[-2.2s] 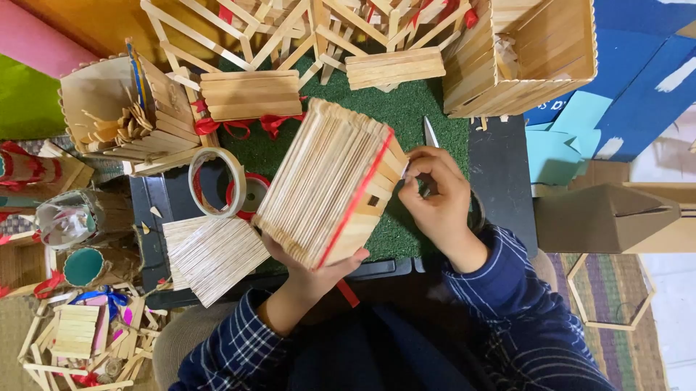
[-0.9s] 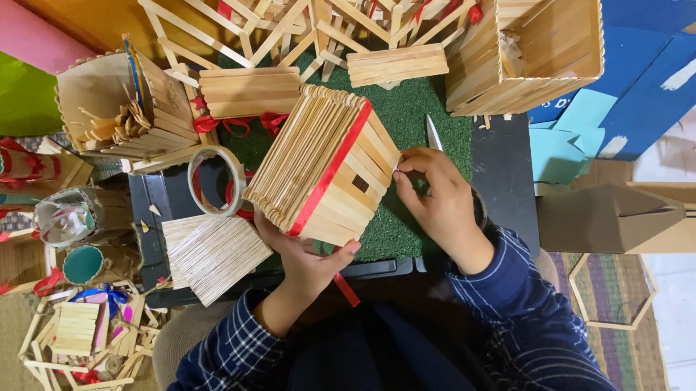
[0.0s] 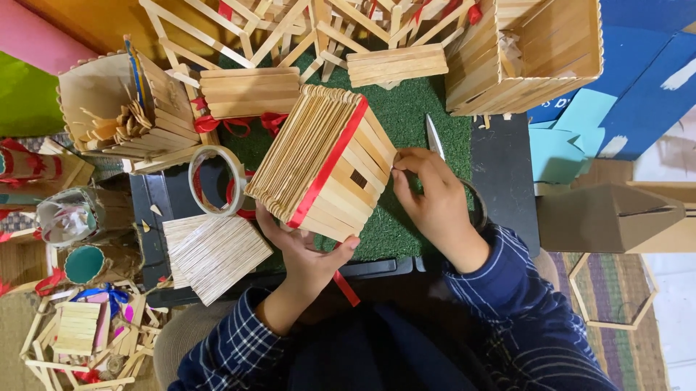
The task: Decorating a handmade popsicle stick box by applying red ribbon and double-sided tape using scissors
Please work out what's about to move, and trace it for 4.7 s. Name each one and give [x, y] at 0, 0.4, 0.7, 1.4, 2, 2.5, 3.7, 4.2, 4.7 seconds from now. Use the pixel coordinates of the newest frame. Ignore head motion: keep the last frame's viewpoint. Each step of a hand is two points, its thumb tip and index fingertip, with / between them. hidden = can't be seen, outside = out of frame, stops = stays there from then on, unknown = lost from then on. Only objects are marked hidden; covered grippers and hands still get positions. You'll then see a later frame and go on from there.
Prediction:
popsicle stick box with red trim: [321, 164] [322, 164] [320, 164] [341, 188] [358, 202] [328, 168] [363, 169] [384, 184] [430, 146]
left hand: [358, 237]/[255, 199] [362, 238]/[258, 202] [361, 233]/[255, 203] [366, 258]/[299, 252] [362, 294]/[304, 214] [358, 243]/[257, 203] [345, 234]/[300, 171] [342, 244]/[307, 172] [347, 242]/[376, 233]
right hand: [398, 168]/[398, 167] [397, 169]/[400, 169] [395, 171]/[395, 171] [400, 173]/[403, 175] [392, 174]/[402, 170] [414, 175]/[416, 177] [530, 88]/[531, 95] [433, 177]/[429, 123] [485, 142]/[475, 113]

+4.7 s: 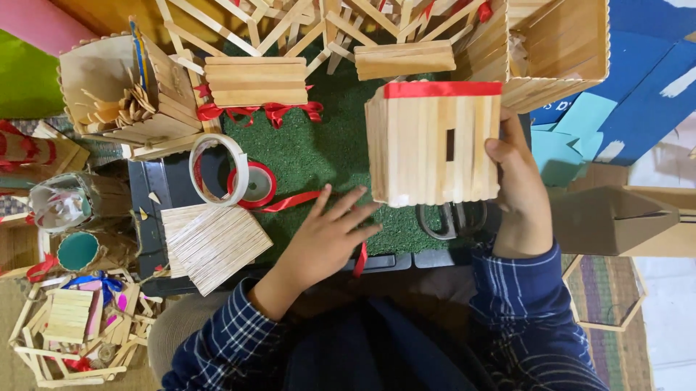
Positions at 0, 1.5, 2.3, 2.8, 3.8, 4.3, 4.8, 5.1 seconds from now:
popsicle stick box with red trim: [435, 142] [363, 159] stops
red satin ribbon: [296, 200] [349, 242] [351, 205] [348, 205] stops
left hand: [347, 236]/[377, 228] [336, 254]/[346, 213] [325, 210]/[330, 202] [321, 205]/[324, 197] [320, 204]/[320, 186] [320, 204]/[319, 187] [319, 207]/[318, 211] [315, 208]/[316, 212]
right hand: [490, 140]/[481, 111] [383, 238]/[371, 215] [418, 196]/[413, 190] [422, 199]/[422, 179] [415, 202]/[417, 182] [420, 193]/[424, 159] [406, 199]/[416, 160] [407, 199]/[416, 159]

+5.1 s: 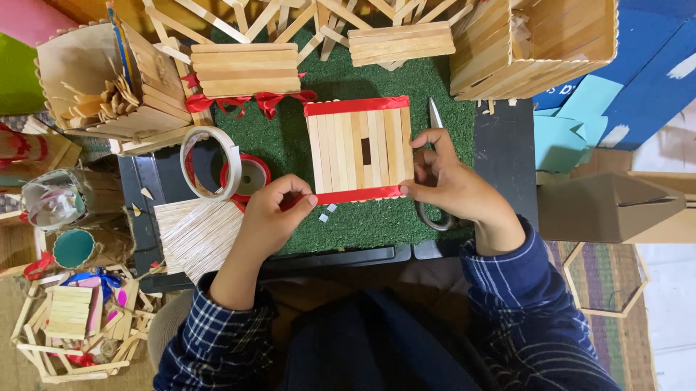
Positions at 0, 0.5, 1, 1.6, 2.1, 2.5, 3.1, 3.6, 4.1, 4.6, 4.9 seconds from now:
red satin ribbon: [343, 197] [343, 196] [344, 194] [348, 199] [346, 199] [346, 200] [337, 204] [334, 207] [334, 206] [313, 206] [260, 219]
dark-handled scissors: [437, 123] [437, 123] [437, 123] [437, 123] [457, 170] [499, 197] [391, 295] [368, 288] [365, 281] [359, 283] [369, 283]
left hand: [312, 201]/[313, 205] [313, 195]/[311, 201] [329, 200]/[318, 202] [341, 203]/[334, 208] [336, 204]/[332, 206] [335, 205]/[333, 205] [328, 206]/[331, 214] [331, 208]/[331, 221] [333, 209]/[332, 221] [333, 206]/[332, 212] [343, 209]/[339, 213]
right hand: [406, 190]/[415, 149] [405, 190]/[415, 149] [400, 190]/[416, 133] [440, 189]/[460, 185] [455, 202]/[474, 189] [472, 221]/[465, 191] [409, 313]/[383, 301] [394, 306]/[361, 287] [385, 301]/[360, 285] [377, 300]/[359, 286] [386, 302]/[368, 287]

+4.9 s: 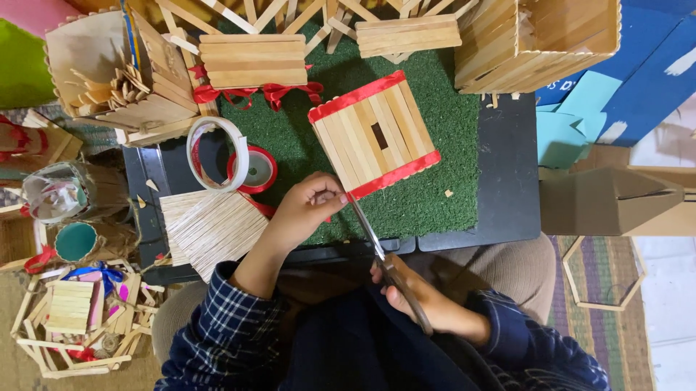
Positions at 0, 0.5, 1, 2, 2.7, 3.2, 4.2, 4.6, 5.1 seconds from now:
red satin ribbon: [264, 209] [261, 206] [263, 207] [265, 208] [265, 208] [263, 207] [264, 207] [293, 180] [285, 202]
dark-handled scissors: [383, 258] [385, 255] [381, 252] [382, 252] [382, 252] [380, 249] [377, 246] [403, 248] [490, 159]
white double-sided tape roll: [217, 154] [217, 154] [217, 154] [217, 154] [217, 154] [217, 154] [217, 154] [217, 154] [202, 154]
left hand: [347, 199]/[343, 202] [348, 202]/[344, 214] [347, 203]/[343, 216] [348, 203]/[344, 217] [347, 201]/[343, 216] [345, 201]/[346, 214] [346, 201]/[346, 215] [310, 176]/[311, 190] [244, 161]/[244, 153]
right hand: [391, 289]/[371, 276] [392, 288]/[372, 272] [393, 279]/[371, 273] [398, 285]/[378, 276] [397, 287]/[381, 275] [396, 278]/[376, 273] [396, 274]/[372, 271] [430, 288]/[391, 269] [477, 182]/[504, 173]

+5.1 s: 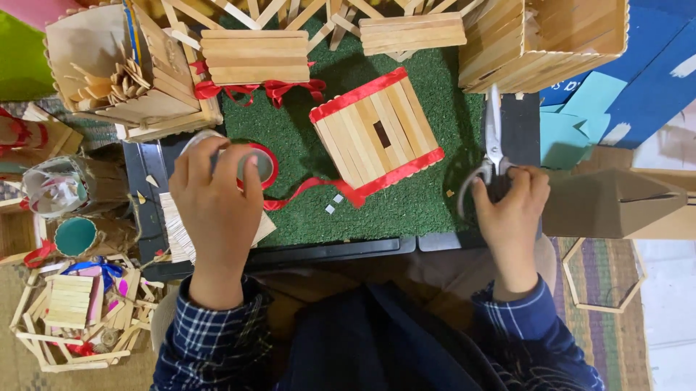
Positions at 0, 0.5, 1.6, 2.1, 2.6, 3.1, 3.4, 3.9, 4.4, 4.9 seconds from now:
dark-handled scissors: [494, 161] [476, 159] stops
white double-sided tape roll: [204, 152] [201, 152] [340, 195] [339, 195] [336, 192] [337, 175] [335, 171] [333, 172] [346, 168] [313, 156]
left hand: [246, 159]/[247, 151] [229, 167]/[216, 154] [349, 236]/[344, 195] [349, 237]/[345, 184] [345, 233]/[363, 192] [352, 215]/[364, 159] [352, 216]/[371, 161] [358, 213]/[359, 154] [372, 204]/[368, 200] [333, 184]/[336, 184]
right hand: [480, 183]/[508, 175] [467, 175]/[492, 169] [366, 216]/[363, 193] [356, 228]/[351, 212] [355, 217]/[361, 213] [358, 201]/[360, 190] [361, 195]/[367, 193] [369, 190]/[370, 184] [402, 168]/[398, 164] [458, 163]/[470, 157]

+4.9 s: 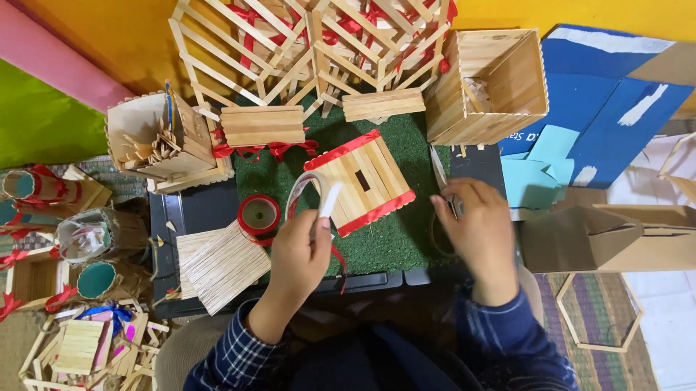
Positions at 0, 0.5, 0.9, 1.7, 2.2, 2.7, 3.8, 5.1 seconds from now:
dark-handled scissors: [446, 195] [452, 203] [446, 180] [414, 255] [391, 248] [384, 252] [373, 254] [424, 182]
white double-sided tape roll: [310, 201] [305, 198] [303, 195] [303, 197] [313, 208] [317, 210] [294, 206] [328, 225]
left hand: [326, 223]/[329, 224] [308, 217]/[320, 226] [299, 218]/[315, 227] [296, 222]/[313, 232] [311, 239]/[320, 244] [317, 243]/[321, 248] [318, 228]/[304, 219] [344, 248]/[345, 247]
right hand: [434, 203]/[444, 198] [443, 222]/[467, 211] [447, 201]/[450, 188] [411, 304]/[407, 259] [404, 318]/[395, 253] [406, 321]/[392, 257] [383, 294]/[391, 246] [380, 226]/[374, 212]

